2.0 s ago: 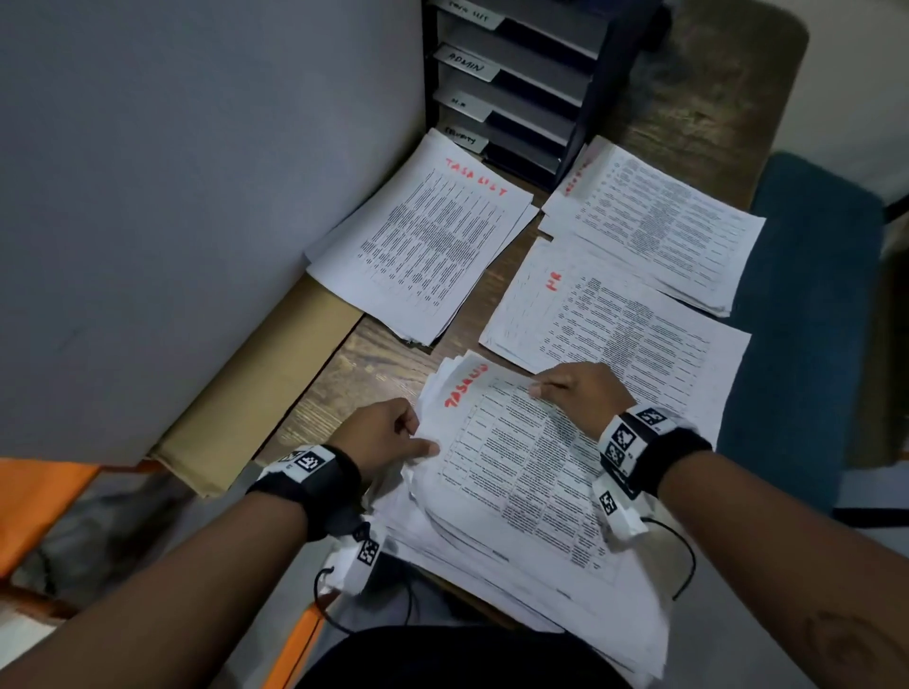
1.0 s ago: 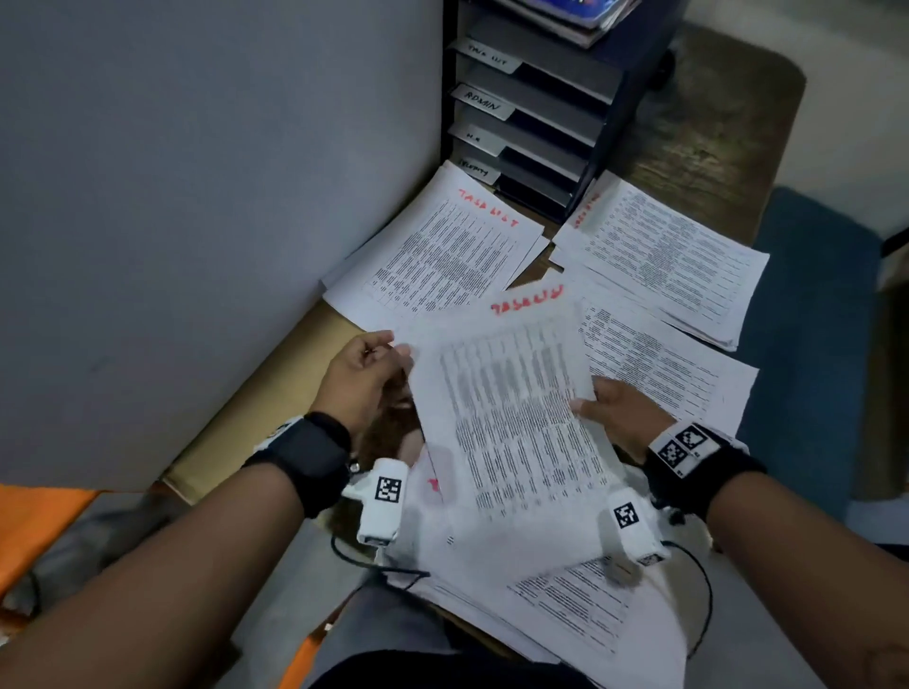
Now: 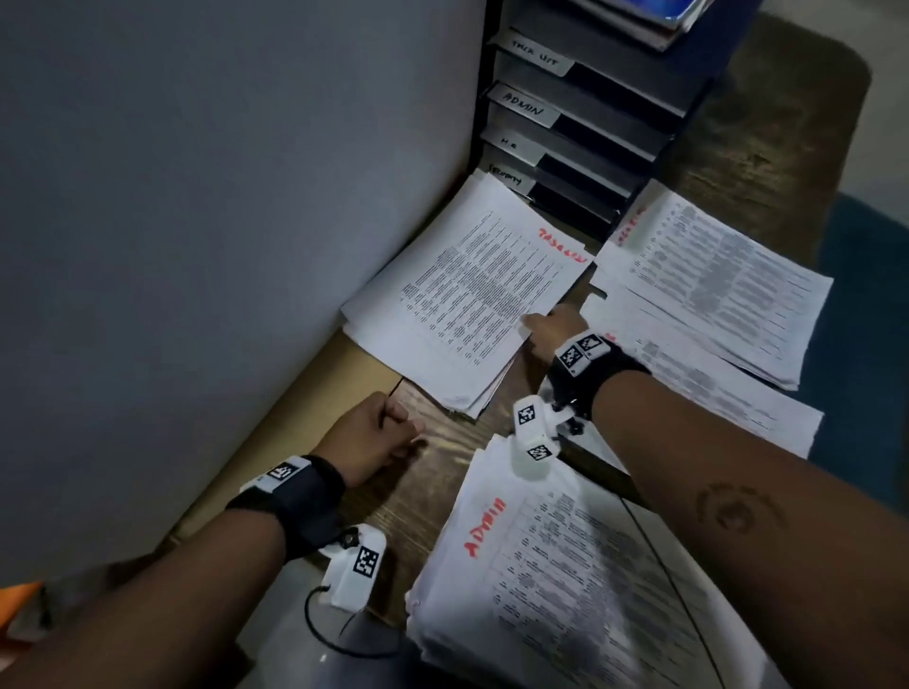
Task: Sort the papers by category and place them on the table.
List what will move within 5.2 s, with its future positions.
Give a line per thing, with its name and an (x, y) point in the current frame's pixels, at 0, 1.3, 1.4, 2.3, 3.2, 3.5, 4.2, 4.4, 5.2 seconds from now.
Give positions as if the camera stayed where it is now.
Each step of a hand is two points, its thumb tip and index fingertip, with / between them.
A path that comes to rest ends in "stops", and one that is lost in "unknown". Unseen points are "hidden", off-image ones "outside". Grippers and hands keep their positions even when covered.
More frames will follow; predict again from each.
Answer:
sheet with red TASK LIST heading: (469, 291) (484, 278) stops
sheet with red ADMIN heading: (596, 582) (589, 583) (591, 585) (499, 515) (508, 471) (428, 443) (370, 449) (370, 447) (328, 427)
sheet with red SECURITY heading: hidden hidden hidden (590, 668) (590, 668) (590, 668) (590, 668) (590, 668) (600, 642)
left hand: (421, 422)/(404, 425) (469, 616)/(432, 602) (469, 589)/(431, 578) (422, 429)/(433, 413) (427, 325)/(415, 354) (366, 389)/(370, 388) (366, 440)/(364, 391) (375, 445)/(369, 404) (485, 531)/(462, 500)
right hand: (519, 326)/(531, 326) (612, 464)/(621, 473) (615, 462)/(623, 470) (558, 475)/(543, 453) (583, 480)/(569, 455) (494, 478)/(486, 450) (417, 503)/(398, 527) (419, 502)/(425, 526) (575, 539)/(606, 498)

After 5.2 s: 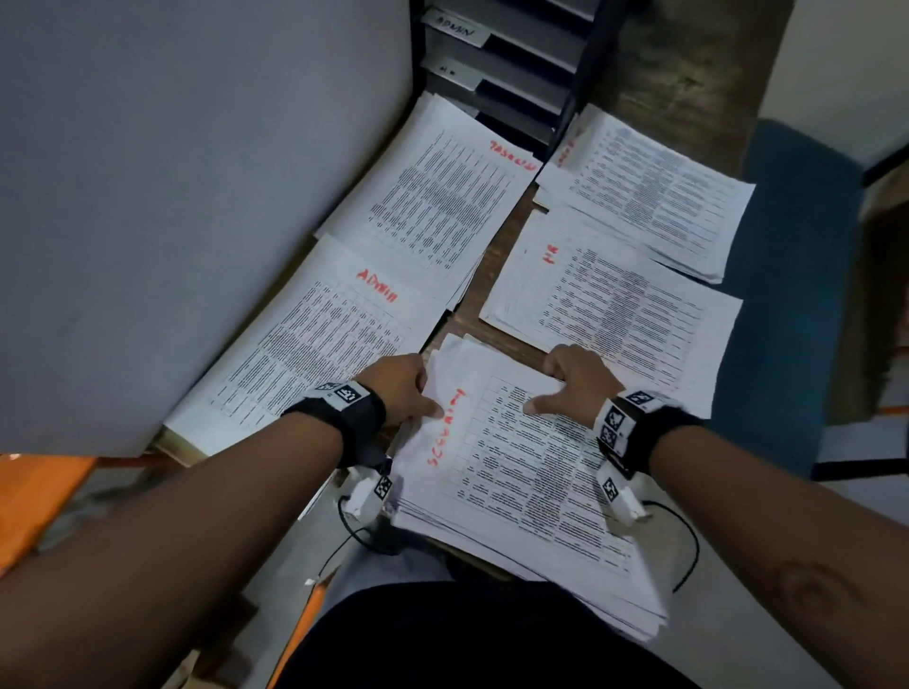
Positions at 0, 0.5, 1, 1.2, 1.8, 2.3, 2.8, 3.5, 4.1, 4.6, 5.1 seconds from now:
sheet with red SECURITY heading: (537, 476) (542, 445) (524, 414) (527, 382) (580, 217) (670, 194) (650, 197) stops
sheet with red HR heading: hidden (513, 501) (513, 501) (513, 501) (513, 501) (513, 501) (513, 501) (513, 501) (530, 471) (528, 461) (527, 446)
left hand: (442, 413)/(419, 389) (440, 415)/(417, 390) (410, 358)/(414, 353) (402, 329)/(408, 326) (459, 244)/(462, 239) (477, 315)/(468, 315) (443, 357)/(427, 346) (445, 439)/(414, 419) (427, 463)/(406, 443) (433, 441)/(412, 420) (423, 464)/(411, 438)
right hand: (522, 411)/(548, 378) (545, 369)/(569, 380) (574, 378)/(585, 373) (604, 368)/(608, 365) (655, 291)/(653, 281) (731, 248)/(741, 255) (710, 238)/(736, 241) (523, 382)/(534, 375) (509, 413)/(524, 378) (520, 378)/(518, 376) (539, 358)/(540, 371)

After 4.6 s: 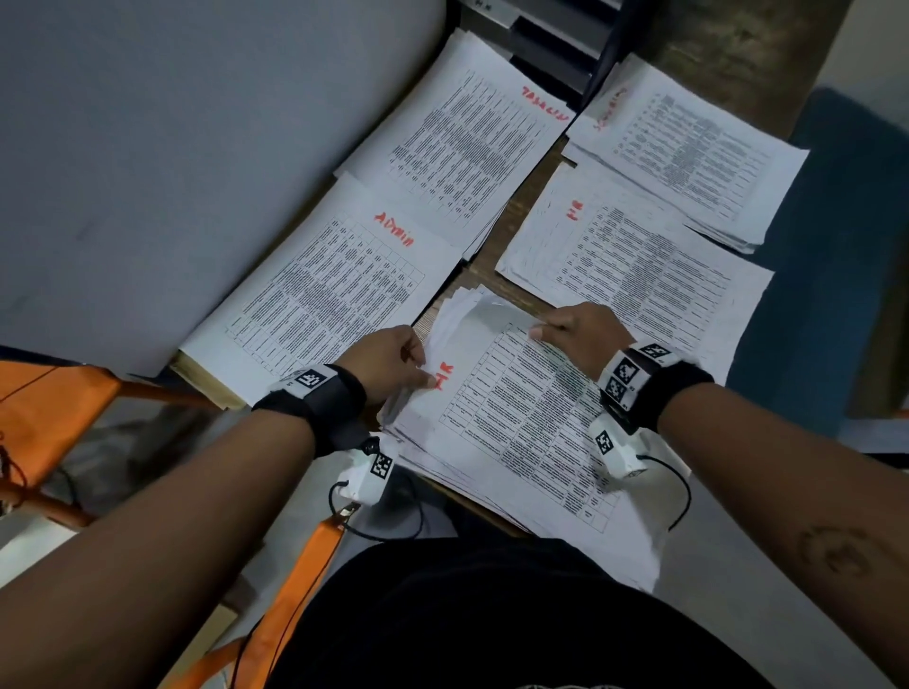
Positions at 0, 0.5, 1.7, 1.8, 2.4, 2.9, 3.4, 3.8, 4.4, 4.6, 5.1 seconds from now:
sheet with red HR heading: (533, 423) (533, 407) (480, 304) (482, 275) (645, 249) (660, 250) stops
sheet with red ADMIN heading: hidden hidden (587, 415) (587, 415) (587, 415) (587, 415) (558, 405) (532, 342) (544, 340) (545, 332) (541, 347)
sheet with red HR heading: hidden hidden hidden hidden hidden hidden hidden hidden hidden (479, 390) (444, 267)
left hand: (439, 384)/(419, 362) (427, 404)/(417, 377) (371, 205)/(365, 213) (365, 197)/(352, 208) (496, 244)/(493, 246) (454, 375)/(432, 346) (457, 378)/(429, 361) (442, 349)/(433, 347) (440, 371)/(433, 345) (429, 356)/(441, 329) (417, 279)/(417, 246)
right hand: (531, 330)/(529, 328) (553, 311)/(553, 325) (578, 330)/(568, 323) (601, 314)/(591, 307) (749, 301)/(749, 292) (664, 301)/(672, 281) (575, 337)/(573, 341) (580, 344)/(594, 332) (583, 319)/(613, 278) (568, 299)/(594, 268) (616, 340)/(616, 331)

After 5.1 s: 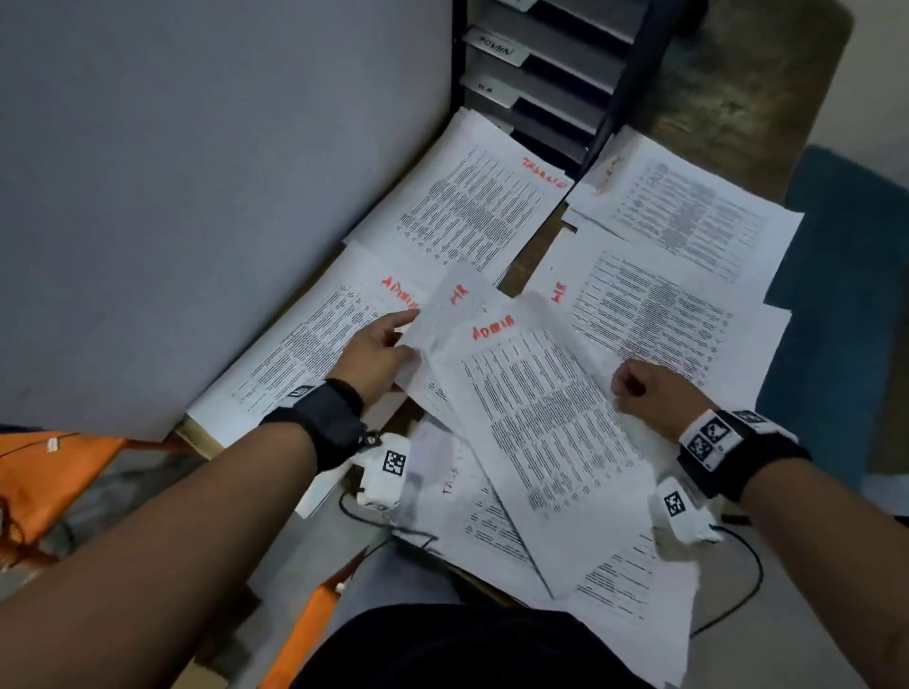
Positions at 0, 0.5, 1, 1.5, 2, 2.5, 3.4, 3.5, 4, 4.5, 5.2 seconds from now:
sheet with red ADMIN heading: (543, 426) (549, 425) (542, 378) (410, 341) (347, 353) (356, 358) (329, 345) stops
sheet with red HR heading: (447, 334) (459, 322) (459, 322) (459, 322) (512, 401) (524, 400) (554, 460) (538, 429) (574, 311) (657, 318) (661, 316)
left hand: (420, 348)/(420, 314) (452, 354)/(426, 347) (461, 273)/(453, 273) (355, 286)/(359, 279) (275, 326)/(276, 314) (279, 321)/(290, 309) (494, 353)/(485, 353) (482, 335)/(476, 344) (470, 278)/(462, 287) (432, 348)/(449, 343) (435, 436)/(438, 431)
right hand: (621, 406)/(620, 398) (617, 411)/(626, 397) (587, 346)/(586, 336) (496, 358)/(497, 349) (495, 321)/(514, 289) (522, 308)/(528, 301) (588, 367)/(591, 363) (590, 372)/(603, 369) (672, 363)/(671, 351) (748, 350)/(765, 349) (544, 424)/(554, 404)

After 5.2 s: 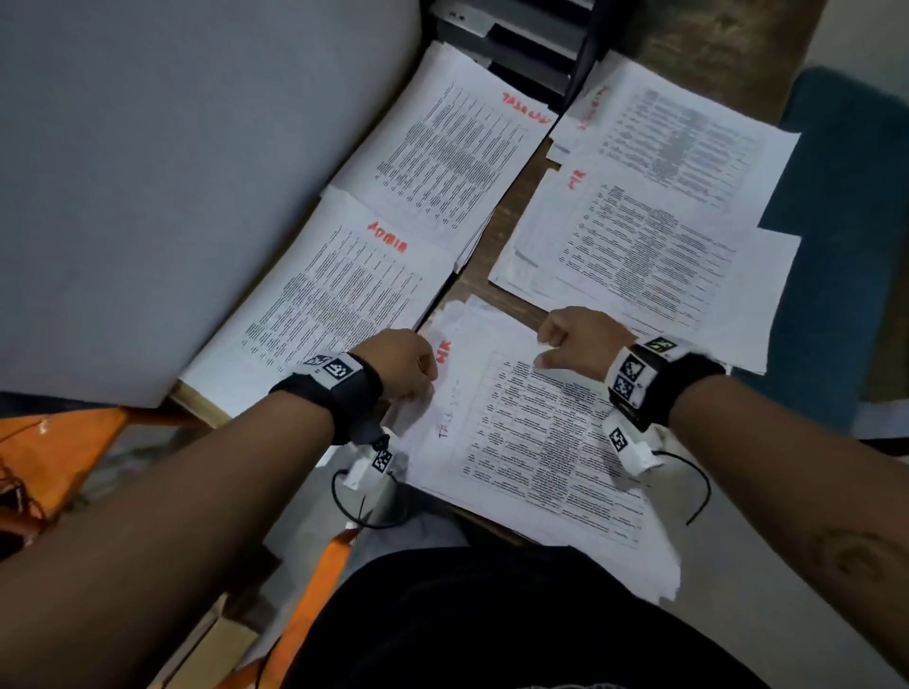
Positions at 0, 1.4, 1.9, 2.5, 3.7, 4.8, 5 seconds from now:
sheet with faint TASK LIST heading: (551, 455) (537, 421) (530, 389) (510, 313) (447, 149) stops
left hand: (426, 383)/(430, 378) (469, 336)/(471, 334) (476, 294)/(461, 306) (457, 273)/(447, 285) (430, 340)/(417, 341) (416, 379)/(391, 383) (417, 394)/(393, 376)
right hand: (535, 365)/(544, 345) (576, 334)/(577, 324) (579, 328)/(573, 321) (566, 326)/(564, 317) (473, 172)/(498, 196) (533, 375)/(551, 335) (531, 379)/(550, 339)

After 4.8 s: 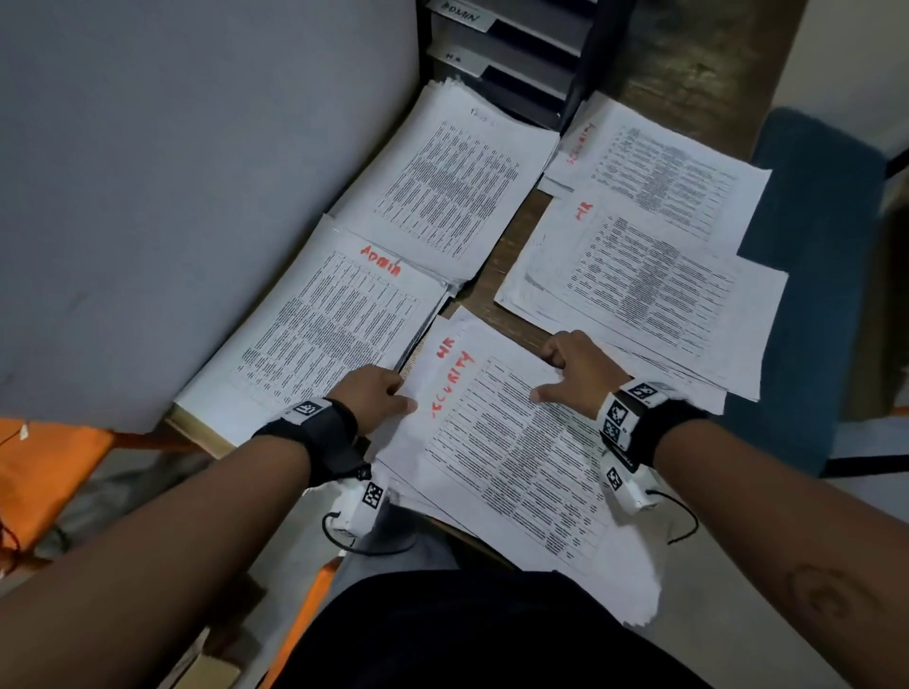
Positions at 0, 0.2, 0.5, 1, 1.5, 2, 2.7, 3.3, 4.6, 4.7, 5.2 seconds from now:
sheet with red SECURITY heading: (525, 462) (525, 462) (527, 466) (524, 452) (523, 281) (676, 181) (667, 160) stops
sheet with red HR heading: (443, 355) (443, 355) (443, 355) (443, 355) (443, 355) (443, 355) (443, 355) (507, 406) (605, 262) (637, 279) (652, 301)
left hand: (415, 402)/(391, 406) (416, 416)/(392, 398) (440, 452)/(408, 401) (440, 415)/(431, 411) (409, 270)/(418, 261) (488, 286)/(468, 284) (435, 403)/(394, 354) (412, 365)/(406, 366) (515, 296)/(508, 301) (490, 326)/(484, 328) (431, 473)/(392, 422)
right hand: (529, 397)/(546, 358) (528, 401)/(545, 362) (525, 401)/(543, 366) (520, 387)/(542, 363) (631, 332)/(633, 331) (748, 250)/(753, 249) (700, 178)/(713, 195) (527, 358)/(531, 343) (677, 309)/(685, 312) (733, 311)/(738, 310) (728, 316)/(783, 301)

